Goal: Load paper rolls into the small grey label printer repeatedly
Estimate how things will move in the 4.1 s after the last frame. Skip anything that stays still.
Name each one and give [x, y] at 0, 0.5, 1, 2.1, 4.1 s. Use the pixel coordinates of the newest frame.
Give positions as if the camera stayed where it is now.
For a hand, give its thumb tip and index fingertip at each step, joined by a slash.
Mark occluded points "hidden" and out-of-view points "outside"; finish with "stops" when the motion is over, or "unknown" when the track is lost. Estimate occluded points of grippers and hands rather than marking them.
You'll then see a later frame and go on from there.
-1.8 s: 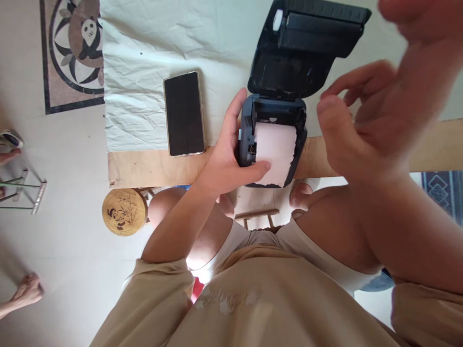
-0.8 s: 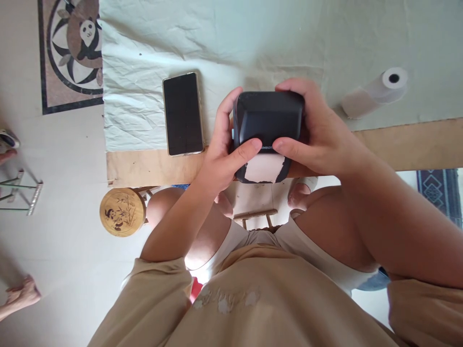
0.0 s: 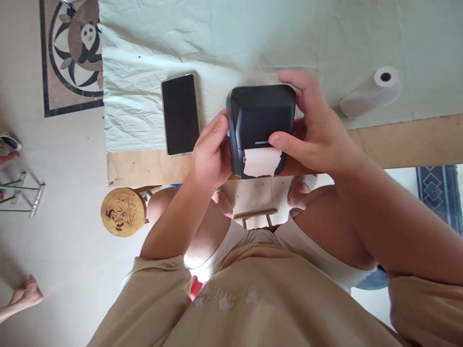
thin paper roll with wide black core: hidden hidden [264, 128] [371, 87] hidden
thick paper roll with narrow core: [373, 91] [373, 91] hidden hidden [280, 111]
left hand: [222, 111]/[244, 118] [223, 112]/[244, 118] [243, 123]/[258, 112] [239, 117]/[246, 97] [243, 121]/[247, 101]
right hand: [268, 144]/[276, 81] [265, 156]/[268, 88] [312, 96]/[310, 88] [328, 108]/[343, 78] [282, 130]/[281, 98]

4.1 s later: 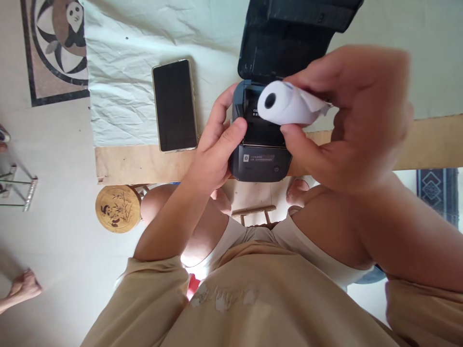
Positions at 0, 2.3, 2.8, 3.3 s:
thick paper roll with narrow core: [289, 104] [271, 140] hidden hidden
left hand: [245, 114]/[250, 91] [260, 164]/[245, 86] [259, 171]/[242, 83] [259, 170]/[245, 88]

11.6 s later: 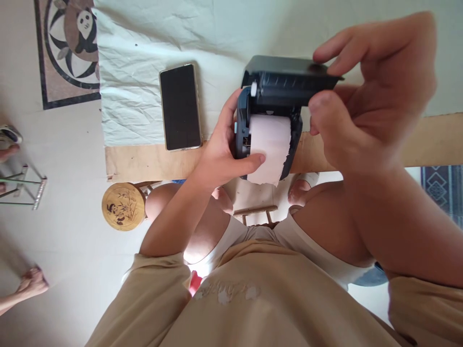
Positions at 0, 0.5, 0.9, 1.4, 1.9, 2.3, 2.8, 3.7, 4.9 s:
small grey label printer: [272, 118] [268, 125] [266, 127] [265, 128] [266, 129] [265, 128] [267, 127] [266, 123] [279, 123]
thin paper roll with wide black core: [270, 134] hidden hidden hidden hidden hidden hidden hidden [285, 133]
left hand: [261, 171]/[248, 91] [260, 166]/[245, 90] [251, 150]/[245, 89] [253, 145]/[244, 92] [252, 137]/[246, 93] [253, 136]/[248, 93] [229, 110]/[248, 86] [226, 107]/[245, 116] [254, 117]/[270, 101]
right hand: [316, 97]/[321, 81] [288, 141]/[293, 127] [274, 141]/[280, 84] [273, 141]/[277, 86] [274, 139]/[277, 87] [274, 139]/[276, 88] [276, 140]/[281, 85] [269, 154]/[279, 83] [291, 146]/[295, 120]

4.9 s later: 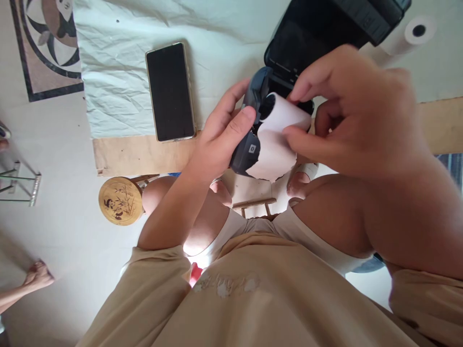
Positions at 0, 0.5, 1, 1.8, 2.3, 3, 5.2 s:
small grey label printer: [279, 106] [266, 98] [264, 98] [266, 101] [266, 99] [267, 101] [274, 103]
thin paper roll with wide black core: [285, 116] [366, 45] [324, 69] [323, 73] hidden hidden hidden
thick paper roll with narrow core: [405, 40] [405, 40] [405, 40] [362, 54] [330, 64] [267, 101] [271, 123]
left hand: [251, 99]/[269, 81] [235, 92]/[244, 73] [236, 93]/[246, 75] [237, 94]/[247, 80] [237, 90]/[250, 78] [239, 95]/[251, 79] [261, 144]/[253, 76]
right hand: [292, 133]/[297, 103] [320, 77]/[330, 58] [311, 99]/[324, 47] unknown

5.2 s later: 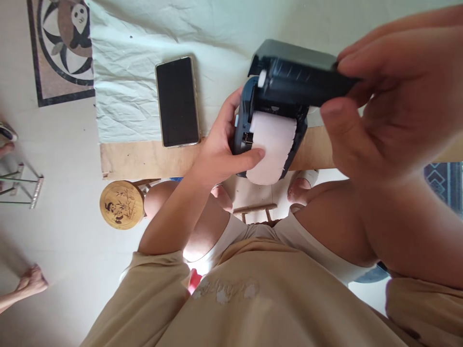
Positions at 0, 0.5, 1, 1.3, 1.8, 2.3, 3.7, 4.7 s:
small grey label printer: [276, 114] [270, 118] [268, 120] [267, 119] [268, 121] [270, 120] stops
left hand: [264, 151]/[256, 88] [268, 146]/[255, 87] [253, 143]/[248, 87] [248, 111]/[253, 87] [249, 108]/[257, 93] [230, 96]/[254, 89] [253, 117]/[266, 86] [246, 111]/[257, 92]
right hand: [314, 127]/[323, 84] [295, 140]/[286, 132] [287, 138]/[283, 92] [286, 138]/[284, 91] [285, 137]/[280, 94] [297, 135]/[293, 92] [293, 125]/[287, 115] unknown

